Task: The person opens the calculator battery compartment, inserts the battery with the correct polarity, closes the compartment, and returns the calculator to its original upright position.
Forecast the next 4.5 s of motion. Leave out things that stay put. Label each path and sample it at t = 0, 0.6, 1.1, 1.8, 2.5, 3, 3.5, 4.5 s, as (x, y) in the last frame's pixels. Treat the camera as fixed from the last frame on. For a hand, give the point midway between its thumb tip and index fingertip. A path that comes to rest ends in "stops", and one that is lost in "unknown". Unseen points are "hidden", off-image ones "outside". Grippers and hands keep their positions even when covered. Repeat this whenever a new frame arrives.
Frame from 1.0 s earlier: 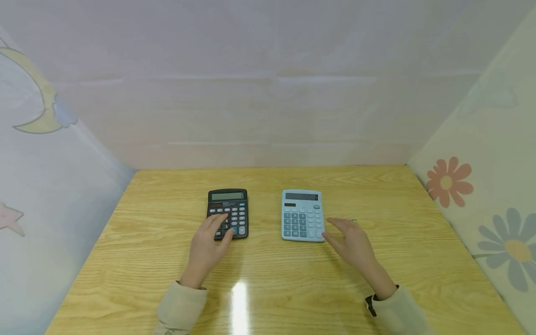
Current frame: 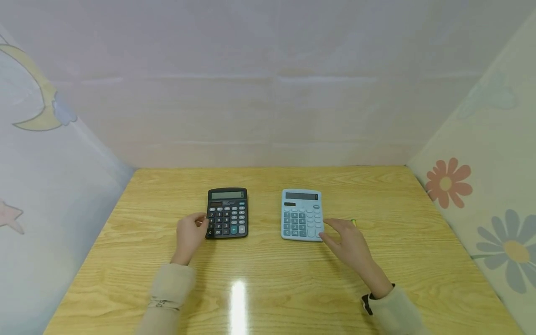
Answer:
right hand: (328, 229) (326, 228) (317, 227) (291, 231) (268, 222) (259, 217) (252, 217) (251, 222)

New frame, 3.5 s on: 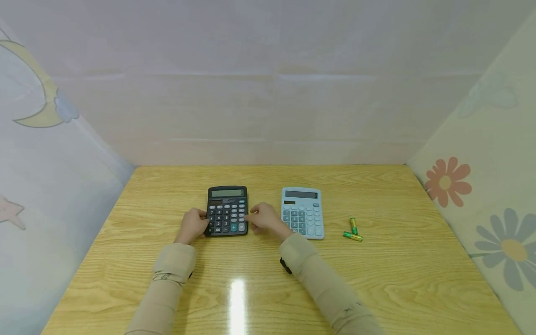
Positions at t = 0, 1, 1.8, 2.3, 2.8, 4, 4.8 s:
left hand: (211, 218) (212, 218) (214, 219) (214, 220) (215, 220) (221, 216) (225, 216)
right hand: (252, 215) (250, 220) (252, 217) (250, 216) (249, 212) (246, 209) (241, 209)

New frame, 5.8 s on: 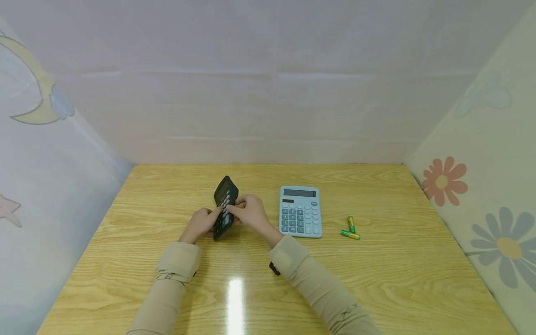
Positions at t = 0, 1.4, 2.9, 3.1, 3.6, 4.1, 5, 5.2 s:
left hand: (225, 215) (226, 216) (226, 207) (227, 207) (227, 206) (221, 208) stops
right hand: (235, 206) (237, 191) (234, 192) (234, 192) (234, 193) (232, 196) (232, 204) (231, 205)

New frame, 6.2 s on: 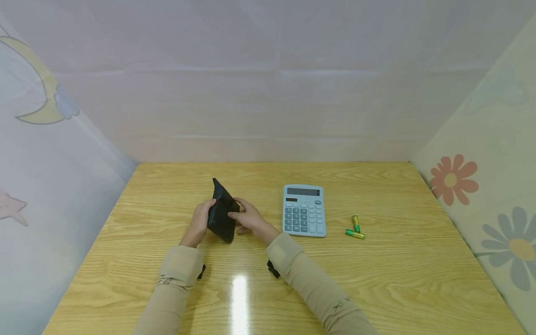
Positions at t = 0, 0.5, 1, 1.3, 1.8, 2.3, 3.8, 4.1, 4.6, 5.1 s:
black calculator: (223, 211) (226, 210) (226, 211) (225, 211) (224, 211) (224, 211) (227, 211) (229, 210) (232, 209) (234, 209)
right hand: (235, 206) (240, 204) (240, 204) (239, 205) (239, 207) (240, 209) (244, 208) (245, 206) (248, 204) (250, 203)

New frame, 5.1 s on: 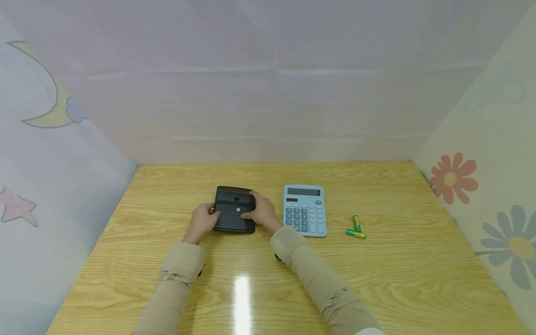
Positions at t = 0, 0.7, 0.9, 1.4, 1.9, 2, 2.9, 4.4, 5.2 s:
right hand: (251, 204) (250, 204) (250, 204) (250, 201) (242, 198) (242, 198) (241, 203) (239, 197) (244, 193)

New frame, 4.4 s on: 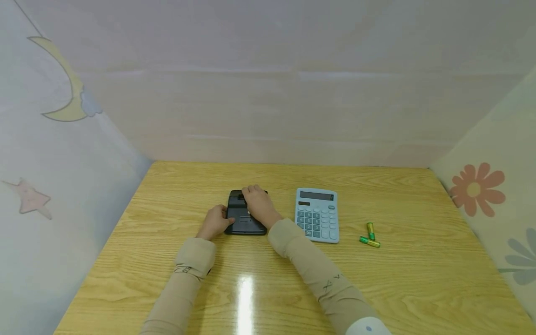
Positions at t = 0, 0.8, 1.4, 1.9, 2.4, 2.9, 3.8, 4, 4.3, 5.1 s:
black battery cover: (245, 195) (245, 194) (250, 190) (254, 192) (258, 197) (258, 207) (261, 228) (261, 235) (262, 240) (265, 251)
right hand: (250, 198) (255, 194) (256, 192) (259, 193) (261, 198) (262, 208) (266, 231) (267, 236) (268, 243) (273, 254)

